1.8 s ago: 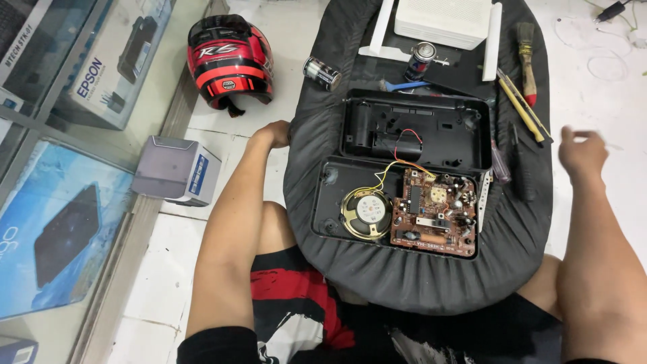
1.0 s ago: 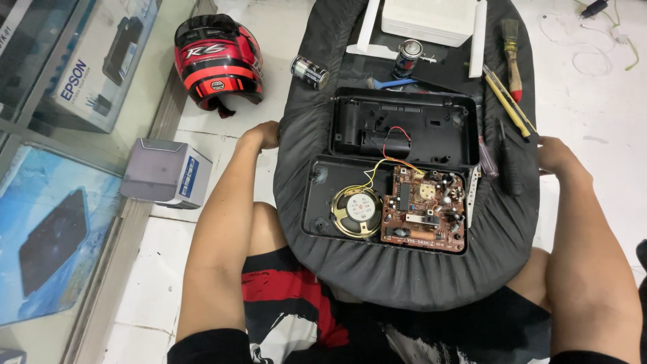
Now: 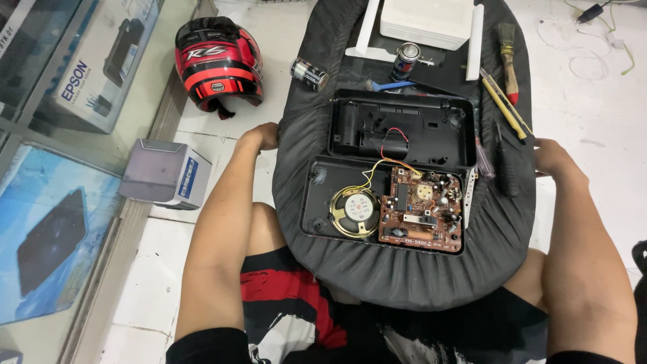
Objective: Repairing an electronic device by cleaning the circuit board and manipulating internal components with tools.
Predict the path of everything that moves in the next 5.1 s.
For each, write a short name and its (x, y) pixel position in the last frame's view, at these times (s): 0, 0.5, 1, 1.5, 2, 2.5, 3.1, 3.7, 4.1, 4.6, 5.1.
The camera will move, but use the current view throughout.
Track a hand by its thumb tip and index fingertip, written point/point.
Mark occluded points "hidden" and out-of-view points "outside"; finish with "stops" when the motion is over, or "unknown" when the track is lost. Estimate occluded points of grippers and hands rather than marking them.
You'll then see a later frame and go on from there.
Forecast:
left hand: (281, 144)/(278, 144) (284, 144)/(279, 144) (282, 145)/(281, 141) (280, 144)/(279, 143) (283, 145)/(280, 143) (284, 146)/(281, 142) (308, 112)/(304, 125) (279, 123)/(269, 104) (274, 108)/(262, 104) (271, 54)/(248, 34) (331, 113)/(329, 107)
right hand: (523, 156)/(518, 151) (522, 156)/(519, 149) (521, 155)/(518, 151) (522, 156)/(520, 153) (522, 157)/(521, 152) (520, 155)/(518, 150) (519, 102)/(500, 126) (536, 131)/(528, 133) (548, 109)/(547, 105) (468, 98)/(476, 98) (469, 114)/(471, 110)

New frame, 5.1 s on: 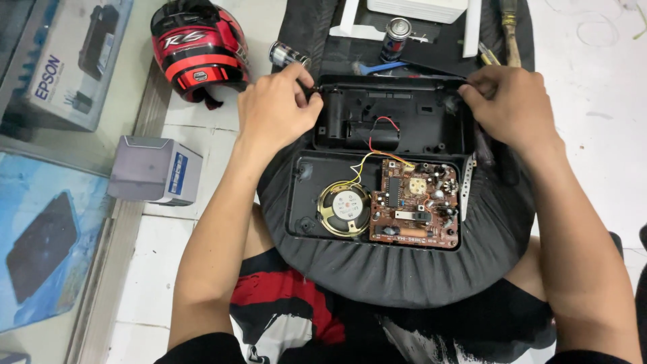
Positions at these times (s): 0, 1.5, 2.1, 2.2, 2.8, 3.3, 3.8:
left hand: (313, 96)/(312, 90) (312, 95)/(317, 58) (333, 87)/(323, 70) (356, 113)/(344, 109) (385, 223)/(374, 183) (383, 215)/(372, 190) (382, 216)/(373, 189)
right hand: (465, 89)/(467, 86) (480, 82)/(475, 67) (472, 99)/(478, 84) (460, 111)/(474, 111) (439, 212)/(431, 166) (428, 169)/(426, 159) (449, 151)/(448, 144)

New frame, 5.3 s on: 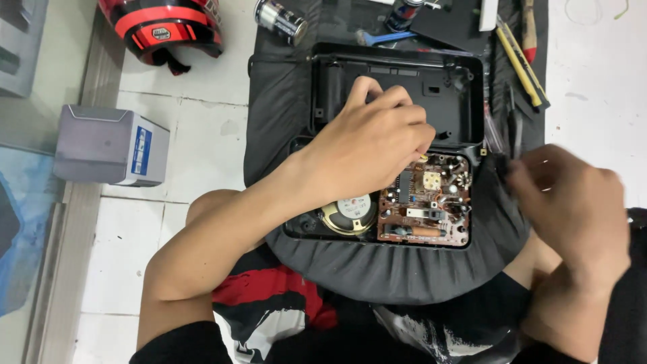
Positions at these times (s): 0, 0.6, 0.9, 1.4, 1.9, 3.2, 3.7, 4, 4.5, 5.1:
curved metal tweezers: (518, 152) (503, 159) (467, 139) (464, 143) (456, 148) (463, 123) (458, 120) (457, 122) (487, 109) (496, 121)
left hand: (413, 147)/(413, 153) (399, 140)/(415, 142) (397, 135)/(407, 144) (399, 139)/(409, 139) (402, 138)/(407, 141) (417, 149)/(417, 135) (415, 148)/(415, 134) (414, 145)/(414, 135) (417, 150)/(415, 148) (417, 156)/(413, 158)
right hand: (515, 167)/(520, 172) (500, 165)/(490, 144) (478, 137)/(464, 128) (474, 141)/(456, 130) (456, 150)/(452, 142) (476, 118)/(460, 113) (469, 133)/(445, 126) (471, 135)/(445, 125) (493, 111)/(483, 98) (493, 126)/(484, 113)

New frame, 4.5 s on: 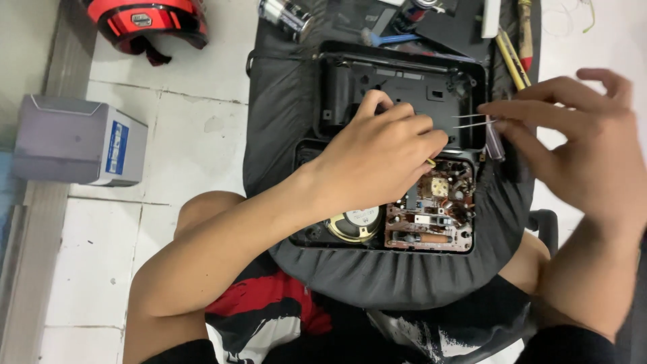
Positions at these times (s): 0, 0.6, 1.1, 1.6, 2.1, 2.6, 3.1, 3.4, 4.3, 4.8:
curved metal tweezers: (495, 118) (500, 132) (498, 134) (497, 138) (510, 144) (501, 165) (495, 163) (493, 163) (518, 172) (510, 198)
left hand: (423, 157)/(422, 155) (422, 163)/(419, 165) (426, 157)/(420, 162) (431, 157)/(423, 162) (431, 144)/(426, 167) (433, 161)/(425, 168) (437, 162)/(425, 169) (431, 158)/(422, 170) (447, 170)/(452, 159) (442, 212)/(446, 204)
right hand: (498, 120)/(489, 107) (498, 135)/(491, 122) (496, 138)/(490, 123) (488, 141)/(486, 122) (495, 151)/(495, 136) (476, 167)/(473, 170) (473, 167)/(481, 180) (471, 164)/(478, 178) (501, 177)/(498, 159) (511, 197)/(491, 189)

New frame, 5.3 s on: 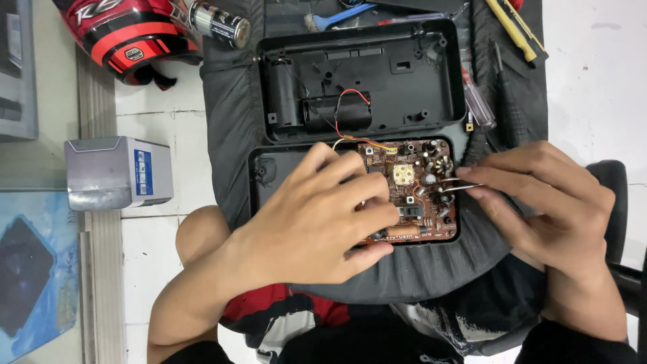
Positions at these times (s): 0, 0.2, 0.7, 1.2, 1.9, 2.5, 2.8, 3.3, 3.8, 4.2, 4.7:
curved metal tweezers: (475, 185) (487, 181) (505, 187) (520, 188) (540, 173) (549, 166) (538, 166) (520, 167) (484, 167) (431, 164) (430, 168)
left hand: (394, 243)/(378, 222) (393, 251)/(386, 230) (400, 250)/(393, 230) (398, 249)/(391, 229) (404, 252)/(399, 229) (406, 254)/(400, 228) (407, 254)/(400, 228) (405, 252)/(395, 226) (342, 141)/(350, 133) (341, 161)/(350, 165) (343, 181)/(351, 196)
right hand: (471, 186)/(466, 174) (474, 192)/(460, 188) (499, 191)/(479, 189) (503, 180)/(492, 189) (522, 161)/(515, 176) (543, 155)/(530, 170) (525, 153)/(519, 167) (513, 156)/(508, 167) (482, 159)/(484, 163) (407, 161)/(402, 170) (408, 159)/(407, 174)

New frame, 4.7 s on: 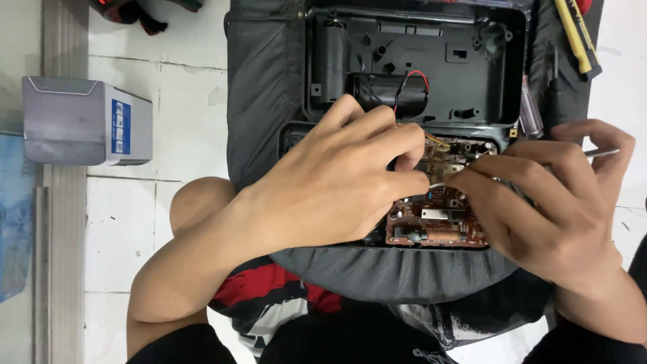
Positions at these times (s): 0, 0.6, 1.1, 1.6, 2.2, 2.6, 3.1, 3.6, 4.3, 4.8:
curved metal tweezers: (495, 175) (498, 182) (506, 204) (511, 200) (504, 198) (531, 179) (539, 169) (544, 164) (547, 167) (565, 161)
left hand: (392, 175)/(398, 193) (390, 177)/(397, 187) (396, 176)/(393, 190) (395, 177)/(392, 191) (397, 197)/(397, 210) (415, 246)/(410, 210) (417, 222)/(412, 210) (413, 245)/(417, 209) (429, 180)/(442, 157) (429, 180)/(438, 157)
right hand: (471, 161)/(464, 177) (466, 174)/(461, 192) (482, 194)/(460, 193) (484, 204)/(466, 195) (475, 192)/(478, 197) (509, 164)/(499, 167) (510, 158)/(507, 161) (518, 154)/(513, 161) (526, 160)/(516, 162) (545, 145)/(539, 154)

